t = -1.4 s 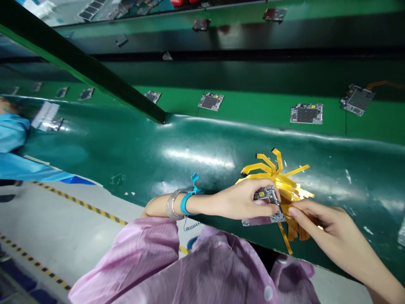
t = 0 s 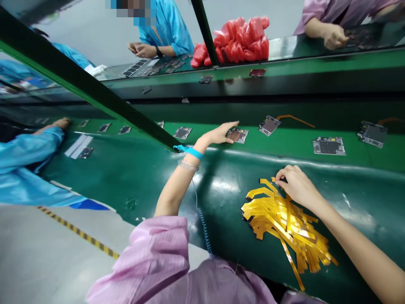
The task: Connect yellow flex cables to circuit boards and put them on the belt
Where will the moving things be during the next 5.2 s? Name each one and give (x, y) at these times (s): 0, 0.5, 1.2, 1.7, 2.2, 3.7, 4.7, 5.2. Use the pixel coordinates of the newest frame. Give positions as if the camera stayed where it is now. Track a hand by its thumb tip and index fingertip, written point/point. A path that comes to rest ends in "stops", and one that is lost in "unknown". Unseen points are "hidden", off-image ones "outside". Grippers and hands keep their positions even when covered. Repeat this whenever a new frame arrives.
circuit board: (237, 135) (244, 135) (289, 196) (292, 226) (273, 232) (268, 226) (325, 140) (325, 140)
circuit board: (161, 124) (161, 124) (161, 124) (161, 124) (161, 124) (161, 124) (161, 124) (186, 128)
yellow flex cable: (277, 181) (292, 174) (330, 196) (333, 246) (299, 241) (285, 232) (358, 132) (358, 132)
left hand: (232, 142)/(238, 123) (240, 143)/(243, 129) (283, 185)/(279, 170) (288, 215)/(282, 201) (289, 228)/(289, 217) (287, 227)/(279, 219) (238, 123)/(242, 117) (218, 138)/(219, 120)
right hand: (279, 180)/(277, 183) (282, 157)/(288, 154) (296, 179)/(297, 179) (298, 216)/(301, 209) (299, 229)/(307, 249) (291, 227)/(296, 243) (271, 185)/(270, 185) (272, 167)/(271, 155)

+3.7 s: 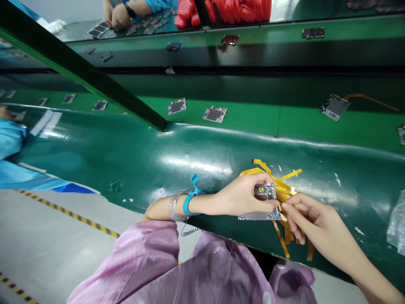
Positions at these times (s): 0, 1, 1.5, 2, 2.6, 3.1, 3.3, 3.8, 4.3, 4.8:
circuit board: (262, 203) (339, 103) stops
circuit board: (177, 106) (177, 106) (185, 102) (192, 98) (260, 195) (264, 198) (265, 197) (263, 198) (259, 206) (260, 211)
yellow flex cable: (284, 209) (380, 94) stops
yellow flex cable: hidden hidden (277, 160) (294, 139) (298, 195) (295, 200) (297, 201) (288, 202) (284, 209) (283, 212)
left hand: (279, 204)/(271, 197) (233, 99)/(237, 92) (210, 116)/(211, 96) (209, 111)/(207, 102) (271, 190)/(262, 181) (277, 194)/(267, 185) (280, 194)/(270, 187) (278, 199)/(277, 186) (276, 211)/(283, 191) (277, 218)/(287, 198)
right hand: (283, 205)/(286, 219) (265, 166)/(264, 166) (267, 149)/(267, 136) (287, 124)/(283, 126) (277, 189)/(276, 192) (283, 193)/(280, 195) (284, 195)/(280, 198) (287, 200)/(291, 216) (280, 208)/(291, 229) (278, 213)/(291, 233)

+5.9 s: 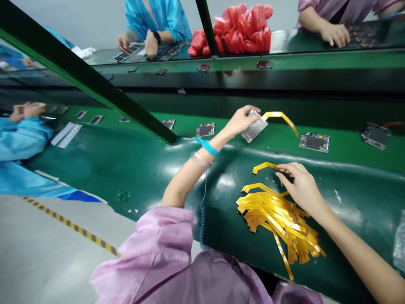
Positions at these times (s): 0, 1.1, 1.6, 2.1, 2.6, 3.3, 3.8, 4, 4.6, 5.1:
circuit board: (254, 127) (384, 137) stops
circuit board: (205, 130) (222, 124) (266, 211) (271, 209) (260, 213) (258, 215) (259, 214) (257, 214) (267, 176) (273, 118)
yellow flex cable: (283, 116) outside stops
yellow flex cable: (273, 166) (294, 176) (299, 208) (303, 220) (292, 221) (283, 221) (280, 220) (279, 219) (298, 173) (327, 115)
yellow flex cable: (272, 165) (272, 165) (272, 165) (272, 165) (272, 165) (272, 165) (272, 165) (272, 165) (272, 165) (282, 157)
left hand: (257, 119)/(257, 113) (227, 132)/(224, 126) (272, 208)/(253, 201) (276, 210)/(259, 204) (281, 213)/(275, 207) (278, 217)/(274, 213) (278, 217)/(276, 210) (279, 217)/(276, 211) (276, 163)/(268, 171) (227, 114)/(226, 110)
right hand: (278, 172)/(274, 169) (285, 177)/(282, 173) (287, 202)/(286, 204) (287, 211)/(287, 210) (295, 218)/(295, 227) (292, 221)/(292, 235) (288, 221)/(290, 238) (283, 223)/(285, 239) (305, 179)/(298, 178) (274, 148)/(276, 149)

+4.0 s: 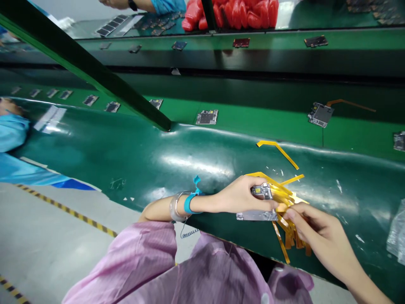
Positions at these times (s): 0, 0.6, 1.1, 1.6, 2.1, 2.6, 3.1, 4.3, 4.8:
circuit board: (259, 203) (273, 163) outside stops
circuit board: (156, 104) (156, 104) (156, 104) (188, 108) (219, 113) (272, 211) (273, 207) (266, 213) (261, 209)
yellow flex cable: (285, 209) (309, 160) (352, 90) stops
yellow flex cable: (280, 149) (280, 149) (284, 146) (311, 157) (310, 178) (306, 217) (305, 221) (291, 217) (287, 207)
left hand: (280, 206)/(276, 200) (280, 151)/(270, 160) (226, 99)/(226, 94) unknown
right hand: (285, 212)/(285, 228) (308, 169)/(300, 168) (276, 137)/(278, 138) (307, 150)/(312, 151) (306, 174)/(301, 181) (286, 207)/(285, 210) (293, 214)/(291, 211) (287, 216)/(283, 223) (294, 208)/(284, 207)

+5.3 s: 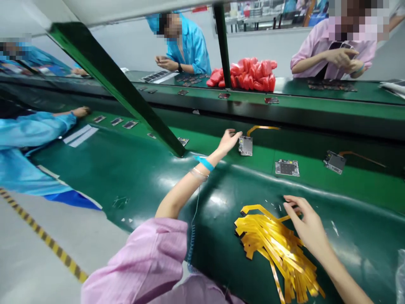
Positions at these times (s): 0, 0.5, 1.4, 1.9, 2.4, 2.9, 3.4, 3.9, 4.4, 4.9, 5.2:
circuit board: (246, 145) (377, 184) stops
circuit board: (183, 142) (183, 142) (214, 157) (238, 169) (270, 237) (265, 240) stops
yellow flex cable: (262, 127) (382, 162) stops
yellow flex cable: hidden (251, 202) (261, 206) (296, 227) (298, 252) (291, 247) (287, 250) (286, 251) (288, 250) (286, 244) (287, 240)
left hand: (240, 135)/(240, 134) (208, 147)/(211, 143) (208, 142)/(206, 137) (240, 164)/(237, 161) (279, 240)/(276, 237) (280, 240)/(276, 236) (279, 246)/(278, 242) (280, 248)/(281, 243) (280, 250)/(282, 245) (276, 250)/(280, 245) (277, 254)/(279, 248)
right hand: (286, 205)/(284, 201) (257, 199)/(255, 198) (266, 204)/(264, 209) (284, 219)/(289, 216) (286, 244)/(283, 243) (289, 250)/(285, 260) (288, 256)/(287, 268) (288, 257)/(288, 274) (288, 259)/(287, 276) (285, 255)/(287, 281) (286, 253)/(292, 278)

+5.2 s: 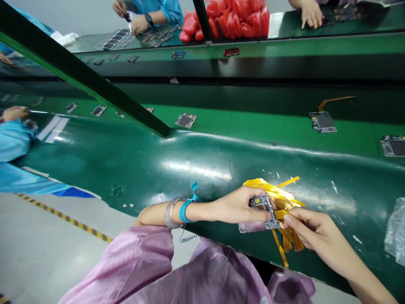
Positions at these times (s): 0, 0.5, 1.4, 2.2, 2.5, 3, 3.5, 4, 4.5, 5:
circuit board: (259, 214) (257, 212) (275, 116) stops
circuit board: (186, 121) (186, 121) (186, 121) (208, 115) (254, 195) (262, 207) (259, 207) (258, 213) stops
yellow flex cable: (283, 215) (279, 214) (310, 108) stops
yellow flex cable: hidden hidden (256, 187) (275, 169) (293, 191) (299, 201) (297, 205) (290, 212) (286, 214) (283, 215)
left hand: (275, 219)/(277, 213) (279, 219)/(281, 213) (219, 108)/(222, 106) (221, 122)/(216, 119) (261, 188)/(243, 184) (269, 208)/(250, 203) (275, 206)/(273, 186) (277, 212)/(276, 200) (278, 216)/(276, 207) (278, 218)/(273, 209)
right hand: (284, 217)/(290, 236) (281, 219)/(287, 238) (250, 188)/(247, 189) (271, 172)/(271, 175) (280, 189)/(279, 189) (285, 198)/(282, 200) (289, 216)/(287, 202) (285, 212)/(283, 221) (284, 217)/(284, 232) (282, 216)/(283, 230)

